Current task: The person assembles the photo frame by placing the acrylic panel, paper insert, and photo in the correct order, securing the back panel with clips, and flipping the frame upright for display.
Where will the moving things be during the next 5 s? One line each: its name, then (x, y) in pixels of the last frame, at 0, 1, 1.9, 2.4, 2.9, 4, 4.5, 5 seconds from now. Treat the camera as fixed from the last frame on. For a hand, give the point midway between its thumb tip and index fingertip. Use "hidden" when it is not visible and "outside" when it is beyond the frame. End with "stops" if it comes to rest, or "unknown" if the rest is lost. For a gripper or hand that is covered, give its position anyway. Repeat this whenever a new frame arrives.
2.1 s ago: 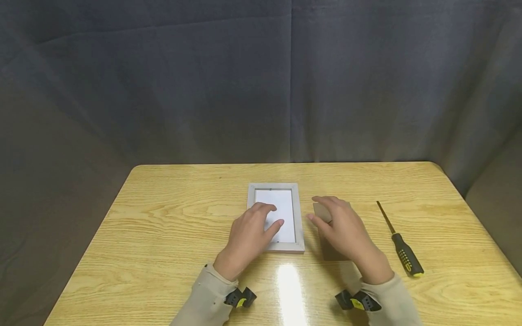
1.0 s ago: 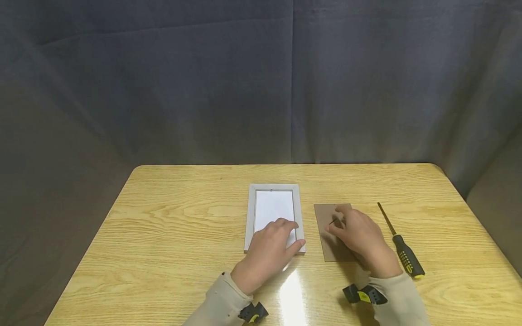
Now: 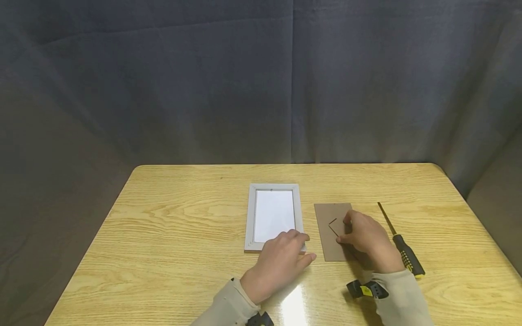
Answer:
brown backing board with stand: (338, 232) (337, 222) (334, 213) (330, 212) (324, 212) (305, 219) (302, 220) (299, 223)
left hand: (309, 243) (312, 245) (307, 239) (300, 229) (294, 223) (272, 207) (260, 200) (253, 206)
right hand: (339, 229) (339, 218) (337, 208) (333, 208) (327, 209) (309, 216) (307, 217) (304, 218)

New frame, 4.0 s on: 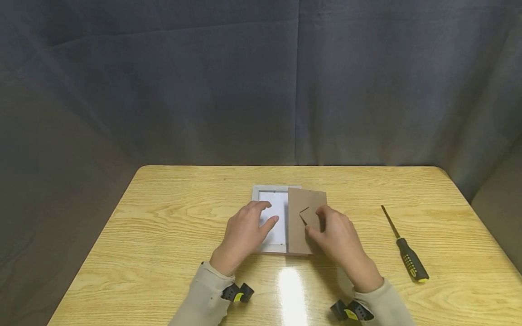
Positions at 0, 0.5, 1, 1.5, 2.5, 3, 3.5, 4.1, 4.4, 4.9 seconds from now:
brown backing board with stand: (308, 221) (305, 222) (302, 224) (303, 225) (291, 230) (283, 226) (278, 224) (278, 221) (278, 219) (277, 217)
left hand: (275, 209) (263, 202) (256, 207) (253, 219) stops
right hand: (312, 218) (310, 219) (307, 220) (307, 220) (296, 225) (288, 220) (282, 221) (281, 219) stops

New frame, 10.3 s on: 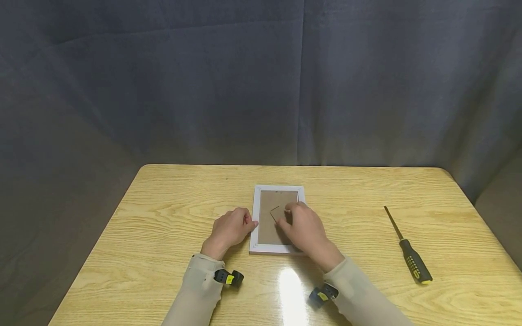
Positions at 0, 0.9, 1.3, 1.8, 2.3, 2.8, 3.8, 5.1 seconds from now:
black and yellow screwdriver: (407, 247) (407, 247) (407, 247) (407, 247) (407, 247) (405, 245) (402, 241) (372, 215)
left hand: (255, 221) (255, 221) (255, 221) (259, 210) (271, 214) (279, 220) (288, 227) (288, 226)
right hand: (282, 212) (295, 213) (300, 214) (316, 208) (344, 205) (364, 210) (385, 228) (357, 203)

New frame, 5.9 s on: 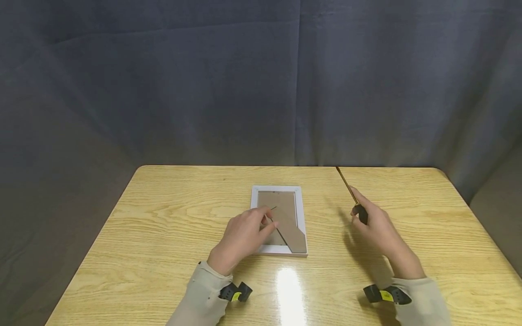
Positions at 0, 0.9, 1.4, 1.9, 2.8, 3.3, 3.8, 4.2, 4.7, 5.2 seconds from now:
black and yellow screwdriver: (361, 212) (344, 206) (330, 212) (312, 216) (303, 214) stops
left hand: (276, 219) (263, 209) (258, 204) (255, 210) stops
right hand: (347, 199) (331, 195) (319, 201) (305, 206) (295, 205) (295, 208) stops

